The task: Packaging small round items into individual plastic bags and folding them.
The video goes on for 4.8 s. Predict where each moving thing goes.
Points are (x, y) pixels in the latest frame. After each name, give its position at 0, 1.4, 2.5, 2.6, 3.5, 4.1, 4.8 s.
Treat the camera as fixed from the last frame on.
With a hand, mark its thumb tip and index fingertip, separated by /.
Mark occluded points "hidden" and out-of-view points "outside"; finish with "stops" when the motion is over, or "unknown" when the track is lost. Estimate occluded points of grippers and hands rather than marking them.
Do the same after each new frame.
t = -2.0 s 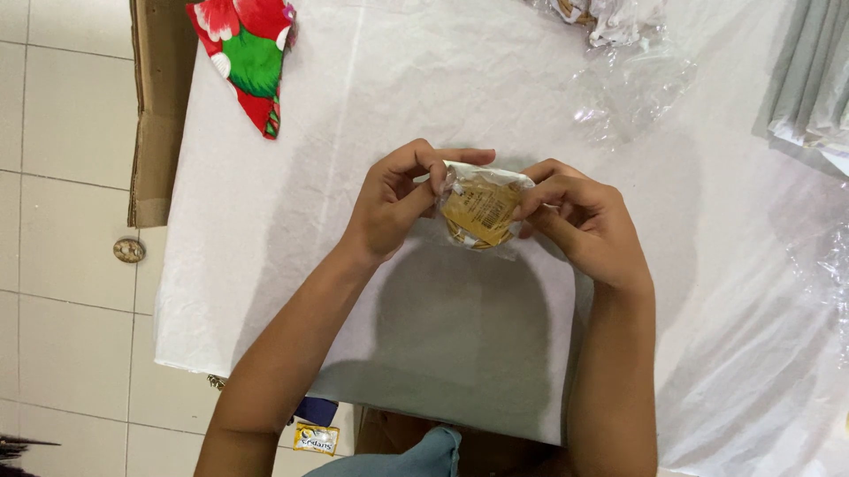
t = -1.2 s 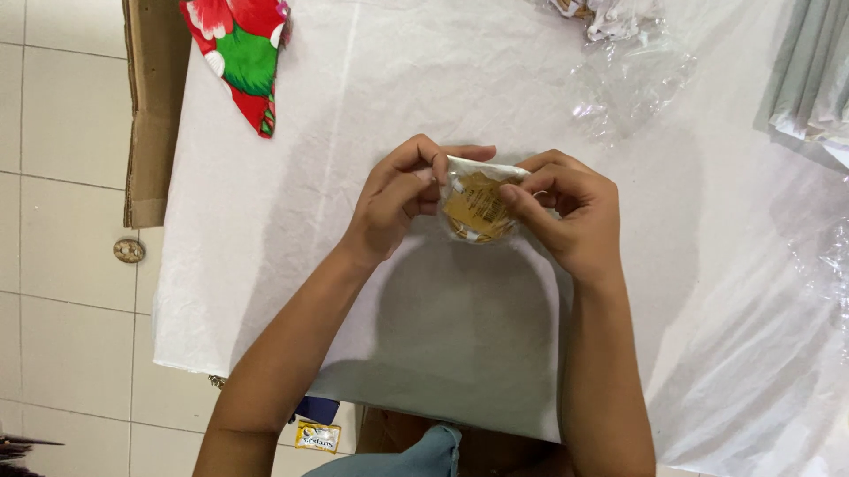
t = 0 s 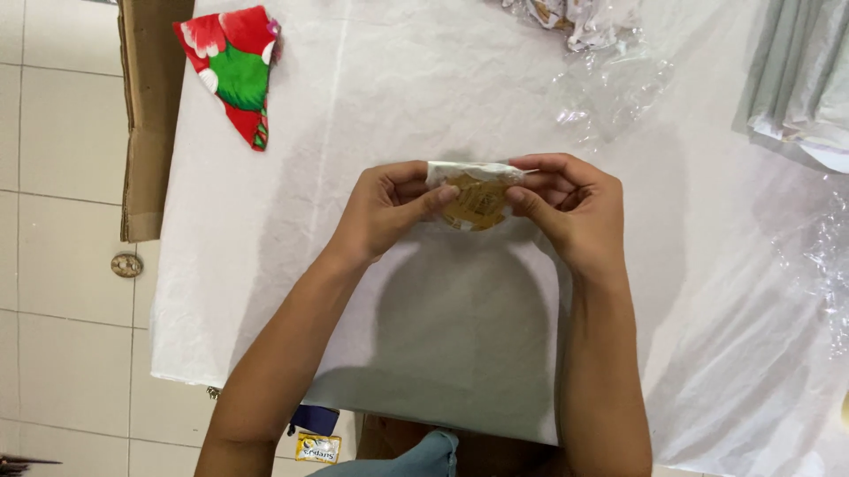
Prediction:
left hand: (453, 193)/(451, 179) (451, 157)/(467, 174) (457, 195)/(457, 169) (458, 195)/(460, 168) (437, 169)/(464, 162) (426, 161)/(454, 138) (438, 179)/(470, 160)
right hand: (506, 192)/(518, 161) (499, 197)/(506, 162) (510, 169)/(511, 163) (519, 163)/(512, 152) (501, 176)/(506, 179) (556, 194)/(538, 142) (501, 172)/(508, 163)

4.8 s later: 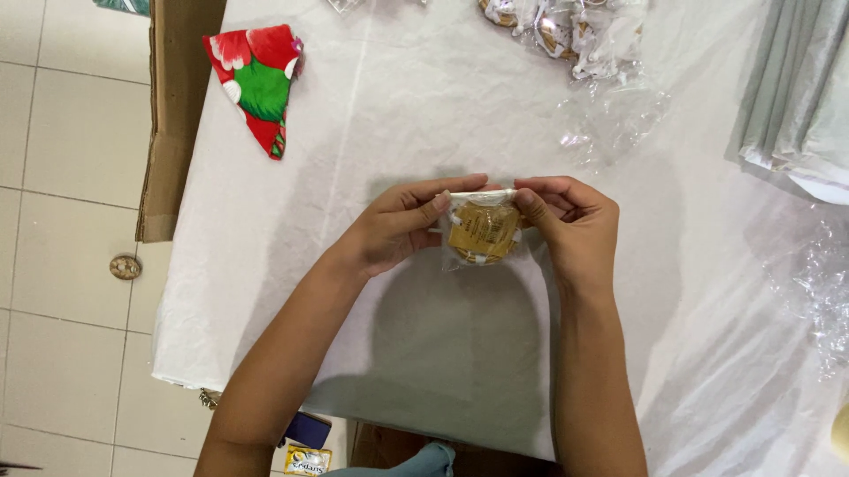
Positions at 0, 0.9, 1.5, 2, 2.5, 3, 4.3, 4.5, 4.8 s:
round gold and white item in clear plastic bag: (483, 228) (510, 202) (525, 192) (527, 199) (524, 202) (558, 163) (585, 167) (596, 161) (592, 162)
left hand: (450, 194)/(480, 178) (313, 376)/(357, 329) unknown
right hand: (510, 190)/(516, 182) (539, 191)/(548, 192) (558, 181)/(564, 186) (562, 185)/(566, 192) (556, 191)/(556, 192) (683, 163)/(622, 149) (631, 167)/(630, 174) (644, 168)/(639, 175) (673, 162)/(640, 166)

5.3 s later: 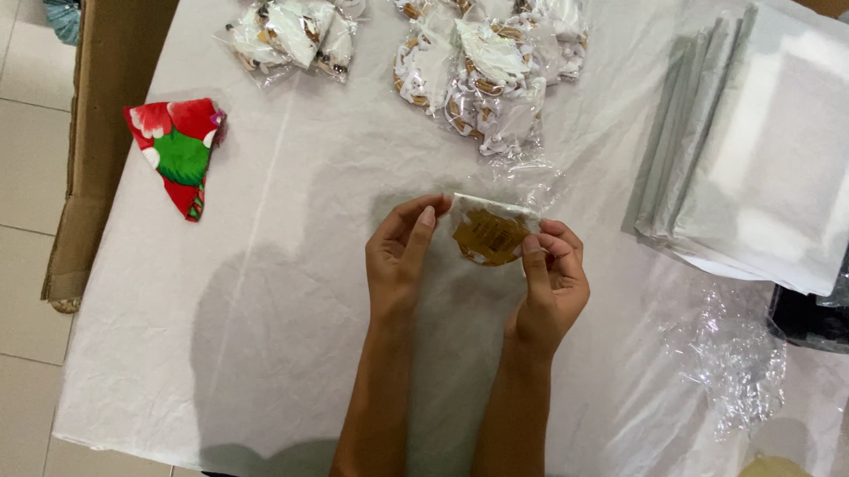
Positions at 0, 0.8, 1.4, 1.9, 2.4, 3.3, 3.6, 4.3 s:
left hand: (433, 208)/(441, 198) (455, 228)/(443, 225) (462, 236)/(454, 231) (460, 233)/(451, 228) (461, 231)/(452, 226) (460, 229)/(451, 222) stops
right hand: (530, 239)/(531, 243) (531, 238)/(529, 244) (533, 235)/(537, 243) (526, 232)/(537, 241) (529, 231)/(535, 238) (532, 235)/(538, 241) (529, 237)/(530, 241) (513, 231)/(530, 231)

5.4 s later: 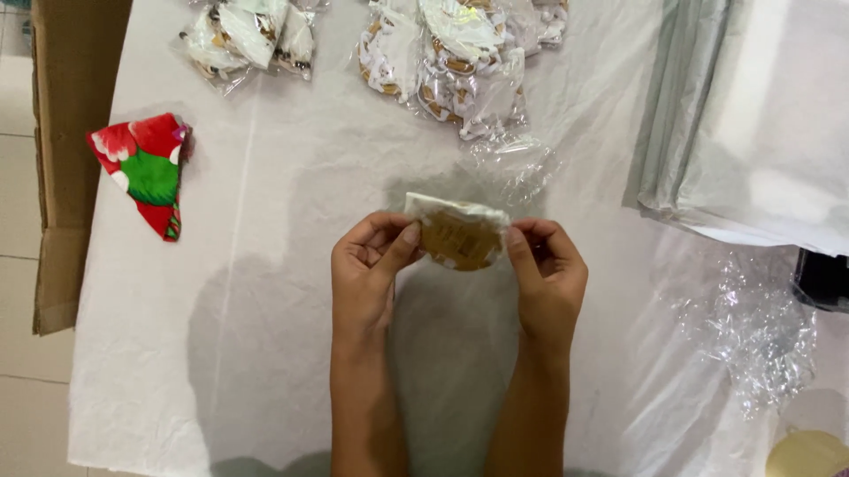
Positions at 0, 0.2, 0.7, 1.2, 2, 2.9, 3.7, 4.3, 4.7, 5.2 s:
round gold and white item in clear plastic bag: (459, 233) (466, 228) (470, 223) (468, 227) (470, 220) (409, 193) (473, 254) (477, 239) (427, 222) (428, 216)
left hand: (416, 228)/(411, 222) (424, 224)/(419, 219) (433, 222)/(427, 217) (433, 224)/(428, 220) (463, 220)/(451, 213) (403, 213)/(387, 182) (482, 258)/(460, 228) (474, 254)/(455, 191) (427, 237)/(403, 187) (418, 230)/(395, 194)
right hand: (507, 229)/(511, 226) (521, 225)/(513, 221) (511, 228)/(512, 233) (505, 226)/(510, 240) (505, 226)/(519, 244) (468, 246)/(502, 207) (519, 246)/(544, 198) (520, 228)/(537, 216) (688, 255)/(678, 231) (566, 216)/(571, 195)

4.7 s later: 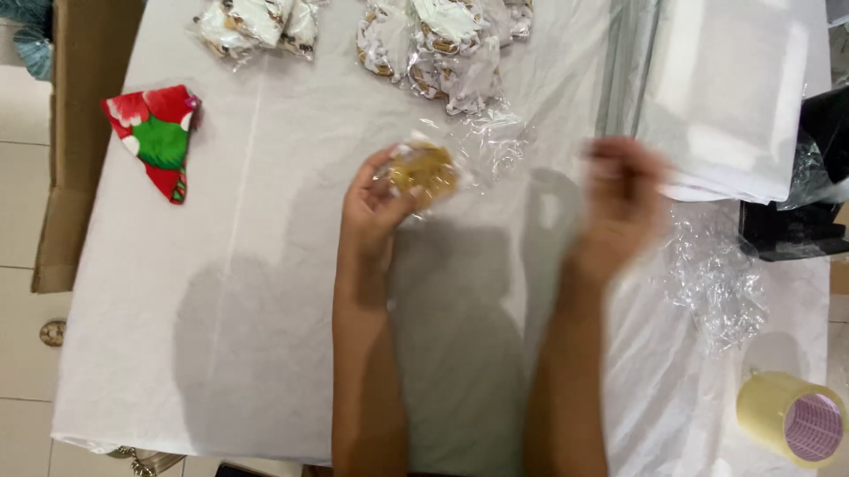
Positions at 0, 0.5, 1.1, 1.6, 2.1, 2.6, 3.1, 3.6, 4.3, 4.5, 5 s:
round gold and white item in clear plastic bag: (421, 174) (420, 172) (454, 173) (458, 180) (472, 198) (456, 173) (466, 198) (463, 195) stops
left hand: (420, 189)/(397, 149) (412, 186)/(389, 159) (420, 167)/(424, 163) (423, 162)/(431, 156) (440, 173)/(444, 174) (420, 168)/(435, 172) (439, 185)/(432, 177) (455, 205)/(449, 194) (429, 187)/(402, 162) (438, 183)/(419, 189) (439, 186)/(416, 179)
right hand: (639, 169)/(630, 151) (540, 150)/(543, 134) (484, 174)/(496, 177) (487, 176)/(503, 165) (501, 164)/(503, 170) (506, 161)/(495, 183) (499, 178)/(505, 171) (473, 199)/(477, 191) (521, 191)/(522, 185) (492, 194)/(500, 190) (470, 198)/(494, 178)

